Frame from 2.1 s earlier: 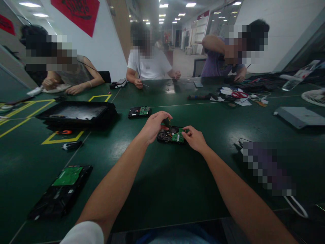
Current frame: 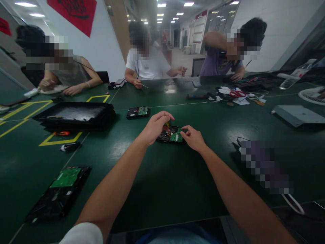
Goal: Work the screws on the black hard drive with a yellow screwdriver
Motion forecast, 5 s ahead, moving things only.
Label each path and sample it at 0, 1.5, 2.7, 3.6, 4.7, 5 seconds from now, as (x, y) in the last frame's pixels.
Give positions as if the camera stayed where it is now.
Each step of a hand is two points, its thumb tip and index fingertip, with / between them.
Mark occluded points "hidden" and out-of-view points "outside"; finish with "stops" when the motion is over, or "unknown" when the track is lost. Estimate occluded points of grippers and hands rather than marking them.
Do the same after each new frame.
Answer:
yellow and black screwdriver: (167, 125) (159, 116) (204, 180) (175, 120) (162, 116) (162, 116)
left hand: (171, 117)/(173, 119) (169, 117)/(168, 113) (244, 218)/(247, 211) (184, 123)/(185, 115) (169, 116)/(167, 113) (168, 116)/(167, 112)
right hand: (181, 132)/(181, 130) (182, 131)/(182, 127) (189, 125)/(188, 128) (184, 131)/(184, 127) (179, 134)/(179, 128) (179, 135)/(179, 128)

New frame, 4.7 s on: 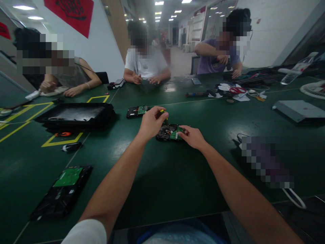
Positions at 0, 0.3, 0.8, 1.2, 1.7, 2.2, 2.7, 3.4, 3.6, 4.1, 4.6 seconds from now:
left hand: (168, 114)/(166, 111) (167, 114)/(166, 110) (168, 116)/(171, 111) (171, 115)/(174, 111) (171, 113)/(172, 112) (170, 113)/(172, 109) (173, 114)/(173, 111) (171, 115)/(171, 108) (171, 115)/(170, 109) (169, 114)/(167, 108) (169, 115)/(170, 108)

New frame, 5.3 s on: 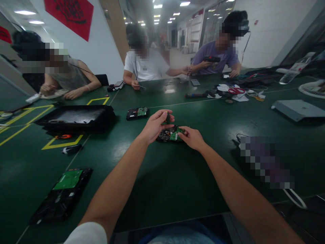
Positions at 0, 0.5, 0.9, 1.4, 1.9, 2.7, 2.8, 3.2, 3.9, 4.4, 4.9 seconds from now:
yellow and black screwdriver: (168, 119) (168, 121) (168, 123) (165, 121) (166, 121) (163, 121) (164, 121) (167, 122) (167, 121) (173, 125) (175, 124)
left hand: (168, 112)/(172, 113) (169, 112)/(173, 115) (169, 114)/(170, 117) (166, 113)/(168, 117) (167, 113)/(169, 115) (164, 113)/(167, 117) (164, 113)/(167, 116) (169, 114)/(171, 117) (172, 116)/(172, 118) (176, 115)/(180, 115) (179, 113)/(181, 118)

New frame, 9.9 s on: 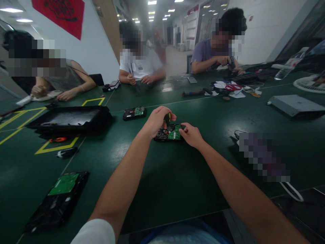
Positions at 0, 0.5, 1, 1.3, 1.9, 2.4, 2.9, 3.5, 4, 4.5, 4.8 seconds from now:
right hand: (180, 129)/(180, 124) (180, 129)/(180, 124) (180, 130)/(180, 124) (180, 130)/(180, 124) (180, 129)/(180, 124) (180, 129)/(180, 124) (180, 129)/(180, 123) (180, 130)/(180, 123) (180, 130)/(180, 123) (176, 136)/(176, 126) (175, 144)/(175, 131)

